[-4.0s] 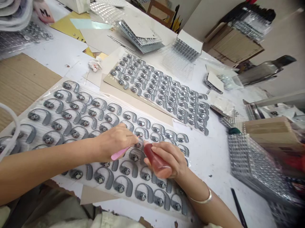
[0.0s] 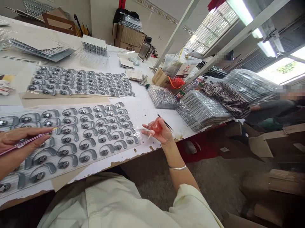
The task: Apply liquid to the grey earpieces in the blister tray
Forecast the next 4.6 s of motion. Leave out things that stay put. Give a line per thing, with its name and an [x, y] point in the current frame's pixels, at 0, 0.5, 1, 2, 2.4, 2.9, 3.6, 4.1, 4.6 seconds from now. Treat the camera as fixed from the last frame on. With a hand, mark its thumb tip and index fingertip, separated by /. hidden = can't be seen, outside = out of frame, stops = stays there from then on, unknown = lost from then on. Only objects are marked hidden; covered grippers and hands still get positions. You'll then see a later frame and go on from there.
red squeeze bottle: [157, 129] [157, 132] [156, 131] [156, 134] [158, 137] [158, 138] [156, 131] [157, 137] [154, 133]
pink tweezers: hidden hidden [39, 158] [127, 152] [146, 151] [149, 150] [148, 149] [147, 152] [146, 151]
right hand: [160, 120]/[155, 124] [162, 123]/[154, 128] [161, 124]/[153, 128] [163, 128]/[155, 131] [165, 130]/[157, 134] [165, 132]/[157, 135] [163, 126]/[155, 127] [165, 131]/[156, 133] [161, 128]/[154, 129]

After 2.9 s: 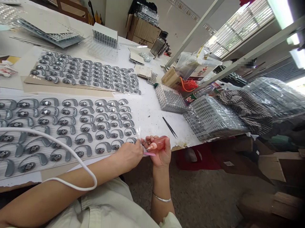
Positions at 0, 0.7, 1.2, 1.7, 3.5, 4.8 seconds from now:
red squeeze bottle: [159, 143] [158, 135] [159, 141] [155, 136] [160, 118] [95, 100]
pink tweezers: [147, 154] [147, 152] [145, 155] [145, 155] outside [69, 137]
left hand: [138, 153]/[140, 150] [138, 151]/[140, 149] [134, 153]/[141, 145] [135, 152]/[140, 145] outside [73, 123]/[82, 122]
right hand: [168, 137]/[158, 139] [167, 130]/[158, 131] [168, 136]/[158, 137] [164, 132]/[156, 132] [171, 109]/[163, 118] [89, 100]/[91, 99]

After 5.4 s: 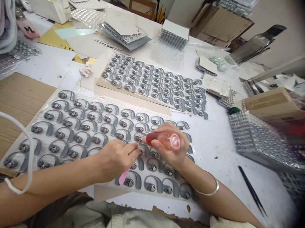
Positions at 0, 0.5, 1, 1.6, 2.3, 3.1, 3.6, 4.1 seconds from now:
red squeeze bottle: [163, 140] [160, 140] [160, 141] [161, 141] [164, 143] [170, 157] [167, 156] [164, 156]
pink tweezers: [125, 174] [124, 173] [123, 173] [124, 172] [124, 171] [122, 165] stops
left hand: [133, 152]/[136, 152] [131, 157]/[132, 154] [129, 156]/[134, 152] [130, 159]/[133, 153] [127, 156]/[132, 153] [125, 153]/[133, 151] [126, 153]/[132, 151] [127, 155]/[132, 151]
right hand: [151, 140]/[156, 133] [149, 140]/[154, 133] [149, 140]/[153, 134] [150, 141]/[155, 133] [153, 142]/[158, 134] [158, 156]/[165, 144] [155, 155]/[162, 144] [153, 155]/[159, 144]

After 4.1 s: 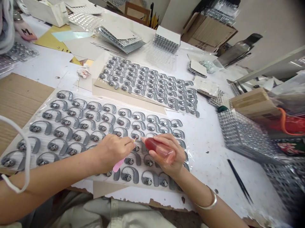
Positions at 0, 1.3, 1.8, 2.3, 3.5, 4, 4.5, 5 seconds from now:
red squeeze bottle: [160, 149] [155, 160] [156, 159] [156, 160] [155, 159] [153, 159] [152, 159] [206, 131]
pink tweezers: [120, 163] [120, 161] [120, 159] [120, 156] [121, 143] [120, 137] [120, 138] [115, 130]
left hand: [125, 151]/[130, 148] [122, 150]/[130, 147] [121, 148]/[130, 146] [123, 147]/[132, 145] [130, 141]/[134, 142] [129, 139]/[132, 140] [129, 138]/[133, 141] [130, 135]/[131, 134]
right hand: [150, 149]/[155, 138] [144, 161]/[148, 148] [146, 159]/[151, 147] [145, 160]/[150, 147] [145, 160]/[148, 147] [143, 159]/[147, 146] [142, 160]/[146, 146] [219, 120]/[204, 124]

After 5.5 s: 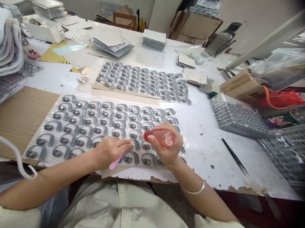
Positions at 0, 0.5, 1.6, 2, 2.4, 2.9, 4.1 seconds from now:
red squeeze bottle: [159, 137] [151, 137] [150, 136] [151, 136] [152, 136] [153, 136] [152, 142]
right hand: [148, 135]/[154, 131] [142, 136]/[147, 131] [142, 134]/[147, 130] [142, 134]/[147, 131] [144, 134]/[149, 131] [145, 134]/[150, 132] [143, 140]/[149, 136]

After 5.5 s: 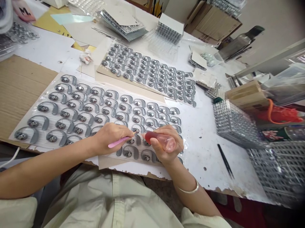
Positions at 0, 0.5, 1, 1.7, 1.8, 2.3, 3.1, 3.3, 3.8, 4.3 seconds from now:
red squeeze bottle: [160, 140] [158, 140] [156, 140] [170, 138] [178, 137] [175, 157] [151, 148] stops
pink tweezers: [121, 141] [121, 140] [120, 136] [120, 130] [117, 128] [110, 173] [116, 186] stops
left hand: [129, 137]/[134, 137] [130, 137]/[134, 137] [131, 135]/[133, 134] [132, 134]/[133, 133] [131, 131]/[132, 131] [121, 157]/[128, 154] [124, 163]/[128, 156] stops
right hand: [150, 138]/[157, 134] [148, 138]/[155, 133] [147, 137]/[153, 133] [169, 135]/[168, 133] [183, 134]/[177, 133] [169, 154]/[172, 146] [141, 147]/[146, 141] [140, 147]/[145, 140] [141, 146]/[146, 140] [142, 145]/[147, 140]

